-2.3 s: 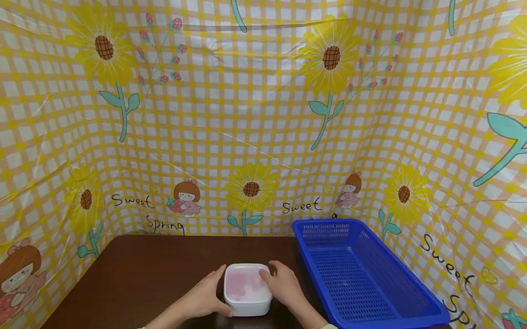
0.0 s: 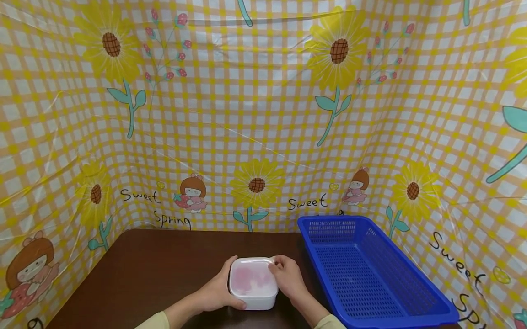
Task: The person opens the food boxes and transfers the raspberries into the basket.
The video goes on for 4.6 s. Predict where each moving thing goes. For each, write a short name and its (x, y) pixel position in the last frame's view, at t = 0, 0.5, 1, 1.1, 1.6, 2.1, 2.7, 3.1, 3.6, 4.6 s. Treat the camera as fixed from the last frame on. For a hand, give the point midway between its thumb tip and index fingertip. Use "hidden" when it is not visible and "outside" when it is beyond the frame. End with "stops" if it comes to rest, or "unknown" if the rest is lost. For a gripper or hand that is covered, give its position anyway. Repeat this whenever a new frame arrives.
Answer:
translucent plastic box lid: (254, 277) (253, 276) (253, 275) (253, 274) (254, 271) (253, 270) (252, 272) (250, 274) (246, 247) (245, 244)
right hand: (283, 262) (284, 257) (284, 255) (284, 254) (286, 252) (285, 251) (281, 251) (279, 254) (278, 236) (272, 237)

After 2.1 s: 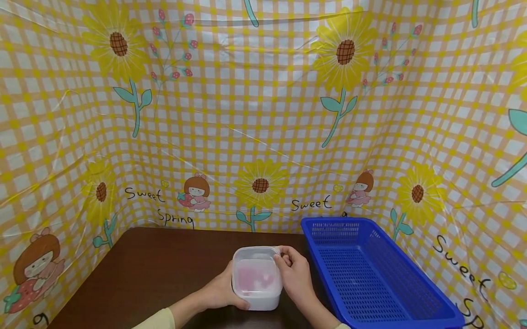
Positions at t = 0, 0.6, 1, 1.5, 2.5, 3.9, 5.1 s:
translucent plastic box lid: (257, 271) (256, 272) (254, 275) (250, 248) (248, 244) (255, 249) (255, 249)
right hand: (289, 252) (285, 252) (283, 255) (281, 237) (276, 237) (291, 251) (312, 246)

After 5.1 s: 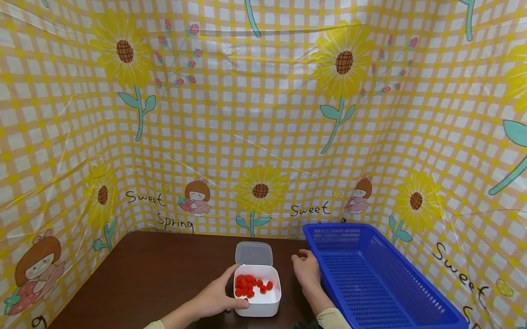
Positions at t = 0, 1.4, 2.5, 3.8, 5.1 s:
left hand: (259, 280) (258, 287) (255, 289) stops
right hand: (311, 251) (283, 256) (262, 265) (256, 275) (258, 278)

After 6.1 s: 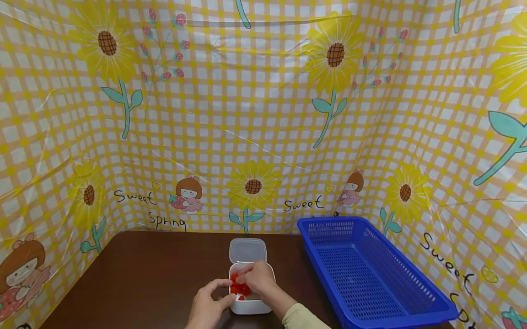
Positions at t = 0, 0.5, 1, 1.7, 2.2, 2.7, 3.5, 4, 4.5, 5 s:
red raspberry: hidden hidden hidden hidden hidden hidden (247, 261) (260, 244) (279, 232) (297, 224)
right hand: (252, 275) (253, 280) (252, 281) (252, 278) (250, 275) (250, 271) (260, 256) (275, 240) (292, 229) (311, 220)

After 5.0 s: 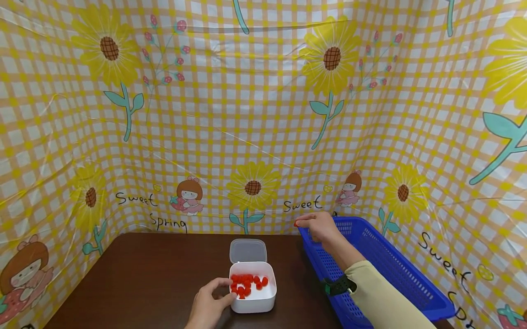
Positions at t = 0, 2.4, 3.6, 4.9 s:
red raspberry: (296, 224) (345, 263) stops

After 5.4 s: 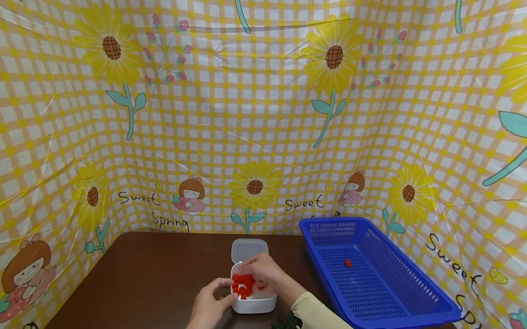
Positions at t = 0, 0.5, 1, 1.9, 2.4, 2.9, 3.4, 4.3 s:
right hand: (253, 268) (251, 273) (251, 275) (251, 277) (250, 278) (249, 278) (248, 279) (249, 273)

